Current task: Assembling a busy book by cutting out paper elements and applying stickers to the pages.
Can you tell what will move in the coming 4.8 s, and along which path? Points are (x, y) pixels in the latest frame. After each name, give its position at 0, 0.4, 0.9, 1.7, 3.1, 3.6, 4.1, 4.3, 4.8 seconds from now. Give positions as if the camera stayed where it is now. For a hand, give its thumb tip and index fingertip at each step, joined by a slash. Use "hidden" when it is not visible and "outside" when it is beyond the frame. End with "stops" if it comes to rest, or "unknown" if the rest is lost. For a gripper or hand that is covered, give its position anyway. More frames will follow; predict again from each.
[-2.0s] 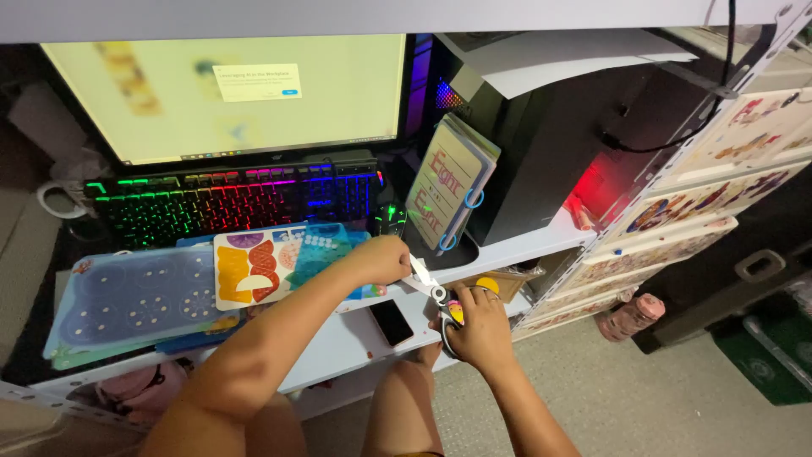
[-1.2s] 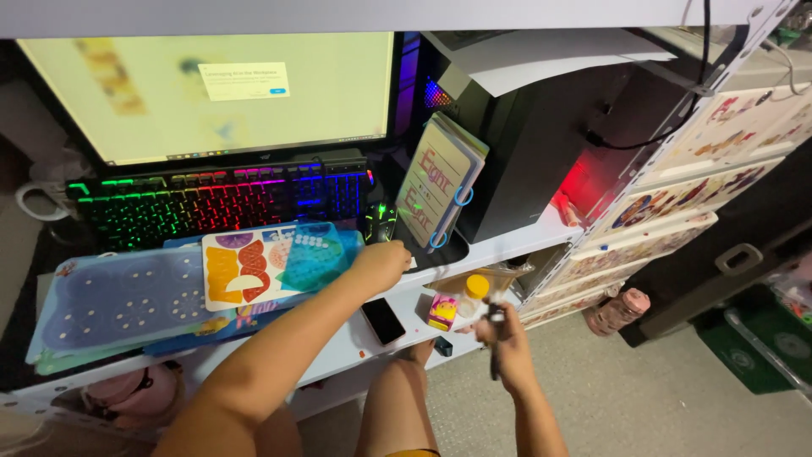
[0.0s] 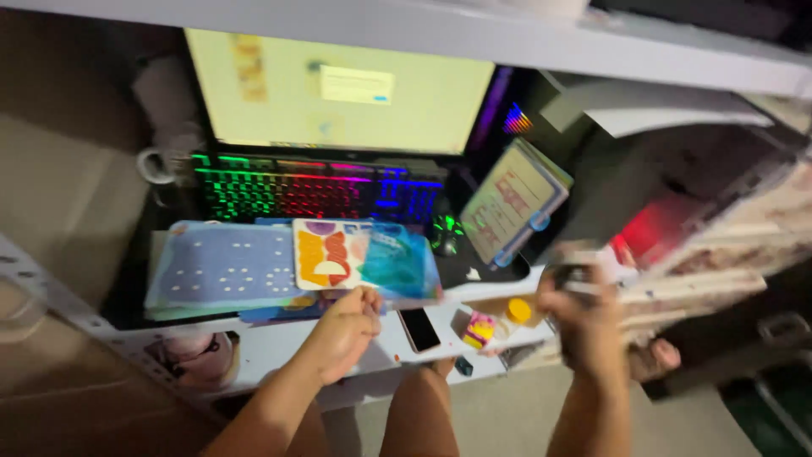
black-handled scissors: (571, 279) (482, 287) (470, 244) stops
purple semicircle sticker: (400, 300) (380, 318) (384, 300) (395, 316) (428, 321) (426, 320) (424, 317) (421, 314) (416, 317)
left hand: (372, 327)/(377, 305) (376, 328)/(380, 298) (378, 308)/(380, 287) (398, 321)/(397, 295) (414, 351)/(423, 331) stops
right hand: (568, 312)/(567, 256) (497, 265)/(486, 276) (498, 238)/(483, 239) (415, 328)/(411, 322) (425, 350)/(423, 333) stops

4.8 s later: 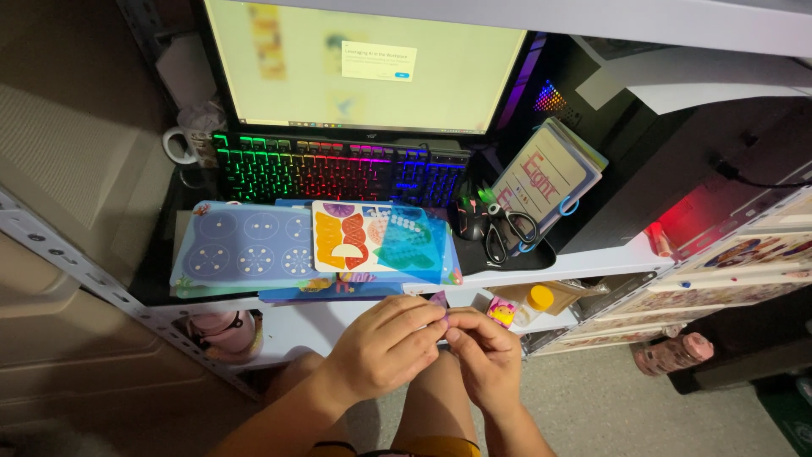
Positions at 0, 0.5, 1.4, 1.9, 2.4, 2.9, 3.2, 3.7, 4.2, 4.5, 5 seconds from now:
purple semicircle sticker: (439, 303) (437, 304) (437, 304) (437, 305) (440, 306) (436, 306) (435, 308) (421, 299) (410, 291) (364, 267) (354, 279)
white sticker backing paper: hidden hidden hidden hidden hidden hidden hidden hidden (435, 309) (514, 254) (528, 252)
left hand: (439, 341)/(445, 325) (438, 343)/(446, 325) (437, 346)/(445, 329) (434, 342)/(443, 330) (433, 343)/(440, 330) (432, 344)/(441, 332) (435, 346)/(444, 334) (433, 335)/(430, 300) (390, 282)/(374, 252) (345, 262)/(323, 242) (332, 275)/(312, 257)
right hand: (450, 337)/(442, 324) (452, 338)/(445, 326) (451, 339)/(446, 326) (450, 337)/(445, 327) (451, 336)/(446, 329) (451, 337)/(447, 327) (452, 334)/(449, 328) (441, 335)/(442, 329) (455, 322)/(454, 318) (523, 270)/(523, 266) (532, 259)/(538, 262)

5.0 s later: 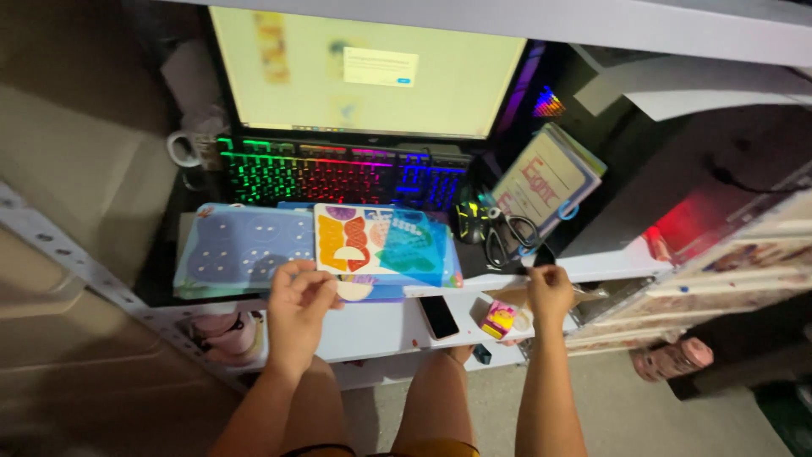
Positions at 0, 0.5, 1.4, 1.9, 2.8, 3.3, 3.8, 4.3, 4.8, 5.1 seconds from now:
purple semicircle sticker: (354, 289) (375, 296) (412, 308) (411, 309) (417, 331) (412, 332) stops
white semicircle piece: (349, 254) (349, 254) (352, 259) (384, 304) (405, 314) (407, 317) hidden hidden hidden hidden
left hand: (331, 286)/(312, 267) (378, 327)/(382, 310) (351, 265)/(345, 252) (377, 297)/(389, 285) (405, 334)/(414, 309) (408, 339)/(418, 315) (410, 342)/(419, 317) (411, 344)/(419, 319) (408, 342)/(413, 321) (406, 343)/(409, 322)
right hand: (532, 268)/(537, 270) (401, 323)/(385, 336) (422, 311)/(420, 312) (413, 314)/(419, 310) (431, 331)/(432, 327) (425, 333)/(426, 331) (424, 332)/(425, 330) stops

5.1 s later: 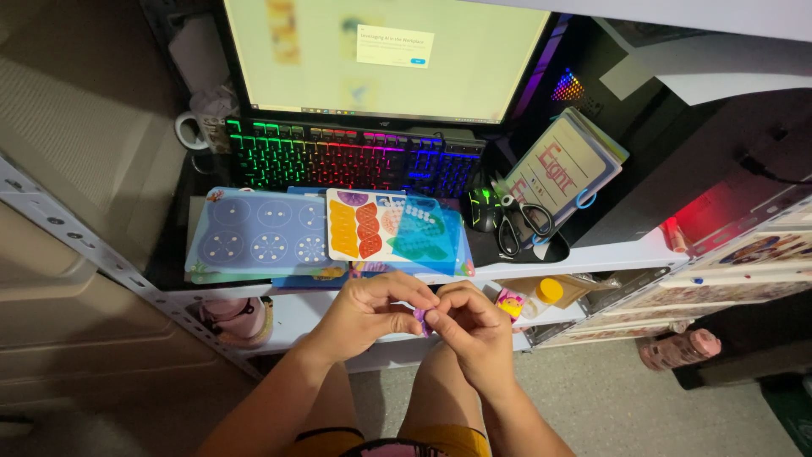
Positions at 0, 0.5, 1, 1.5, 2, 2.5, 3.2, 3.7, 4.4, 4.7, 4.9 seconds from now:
purple semicircle sticker: (421, 319) (417, 315) (404, 290) (412, 289) (421, 301) (428, 318) (423, 337) (421, 347) (437, 308) (437, 317) (435, 310)
white semicircle piece: hidden hidden hidden hidden (424, 288) (428, 302) (434, 315) (433, 329) (444, 296) hidden hidden
left hand: (419, 328)/(422, 307) (416, 327)/(425, 303) (400, 292)/(404, 269) (411, 291)/(408, 268) (410, 286)/(421, 286) (413, 308)/(424, 302) (427, 323)/(434, 315) (427, 334)/(429, 332) (426, 322)/(425, 302) (420, 325)/(430, 304) (416, 318)/(430, 297)
right hand: (431, 319)/(437, 317) (424, 320)/(439, 300) (417, 311)/(419, 285) (420, 303)/(420, 294) (429, 307)/(432, 307) (442, 310)/(430, 302) (443, 326)/(434, 301) (440, 347)/(447, 312) (450, 317)/(459, 299) (456, 304)/(445, 297) (451, 293)/(445, 292)

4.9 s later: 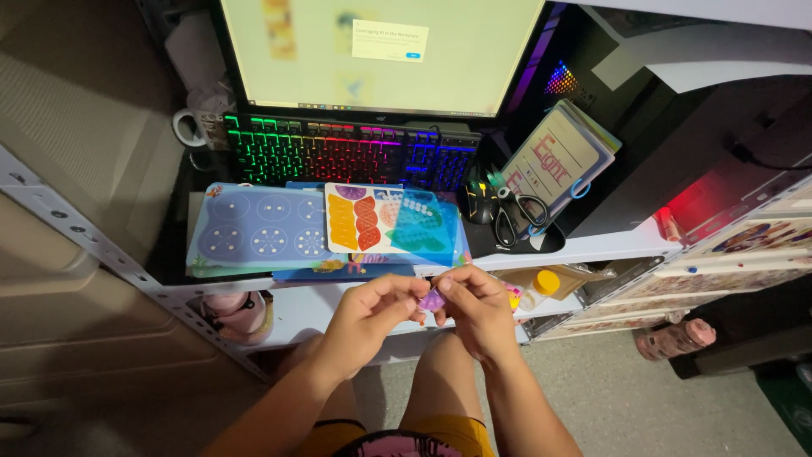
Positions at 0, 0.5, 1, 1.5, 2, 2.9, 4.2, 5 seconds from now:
purple semicircle sticker: (431, 301) (423, 294) (377, 279) (281, 223) (267, 214) (281, 218) hidden hidden
left hand: (413, 309)/(427, 289) (415, 306)/(416, 289) (373, 297)/(371, 283) (280, 227)/(279, 205) (264, 214)/(268, 208) (276, 219)/(278, 218) (389, 240)/(402, 234) (382, 242)/(401, 237)
right hand: (447, 284)/(441, 284) (423, 288)/(424, 286) (380, 276)/(380, 273) (284, 231)/(276, 212) (273, 206)/(264, 196) (385, 180)/(386, 168) (450, 268)/(443, 259) (420, 282)/(428, 224)

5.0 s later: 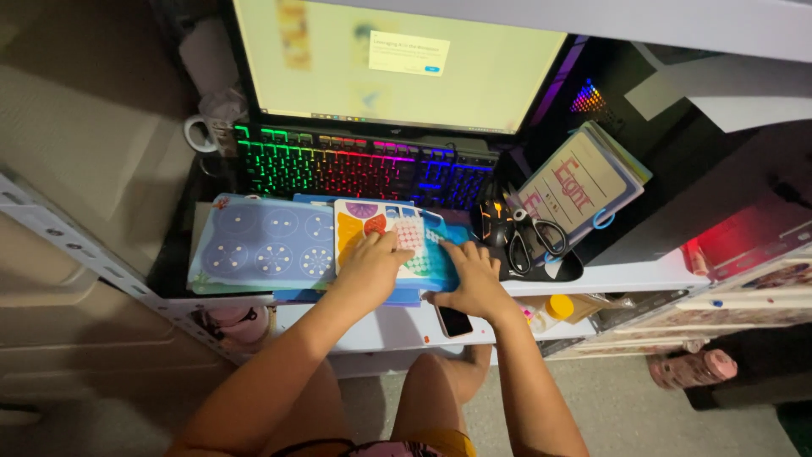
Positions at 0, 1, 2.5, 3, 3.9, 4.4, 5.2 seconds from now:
translucent blue sheet with adhesive dots: (444, 251) (523, 252) (427, 348) (509, 293) (519, 304) (479, 307) (490, 306)
colorful sticker sheet: (395, 239) (395, 239) (395, 239) (395, 239) (412, 248) (412, 245) (412, 233)
left hand: (393, 261)/(412, 256) (377, 256)/(381, 241) (401, 356)/(403, 338) (415, 304)/(412, 256) (421, 251)/(418, 246) (442, 285)/(425, 251) (435, 239)/(420, 237)
right hand: (430, 304)/(442, 243) (536, 273)/(550, 258) (460, 334)/(442, 312) (509, 316)/(511, 312) (522, 316)/(531, 311) (487, 309)/(497, 299) (499, 312)/(507, 304)

